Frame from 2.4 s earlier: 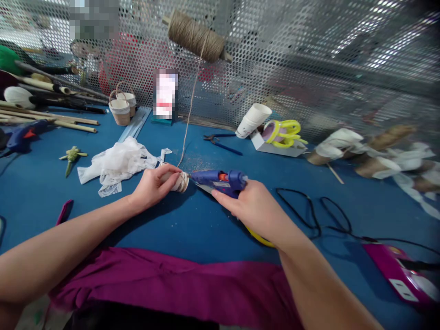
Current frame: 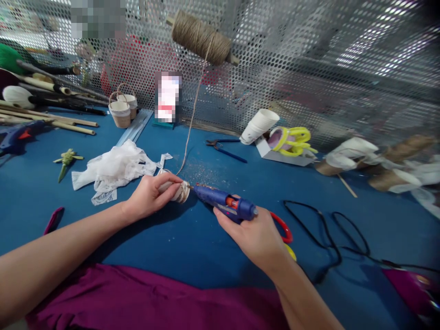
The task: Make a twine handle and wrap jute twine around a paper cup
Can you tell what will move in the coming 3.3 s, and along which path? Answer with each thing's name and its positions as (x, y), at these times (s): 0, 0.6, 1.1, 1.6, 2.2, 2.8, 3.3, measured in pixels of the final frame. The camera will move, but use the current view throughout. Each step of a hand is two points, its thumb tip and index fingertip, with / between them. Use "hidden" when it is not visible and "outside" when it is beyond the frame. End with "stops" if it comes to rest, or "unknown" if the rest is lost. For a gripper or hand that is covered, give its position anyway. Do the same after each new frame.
right hand: (217, 209)/(217, 210) (217, 207)/(220, 214) (219, 212)/(221, 218) (219, 214)/(222, 220) (220, 216)/(225, 223) (219, 217)/(221, 221) (218, 216)/(219, 219)

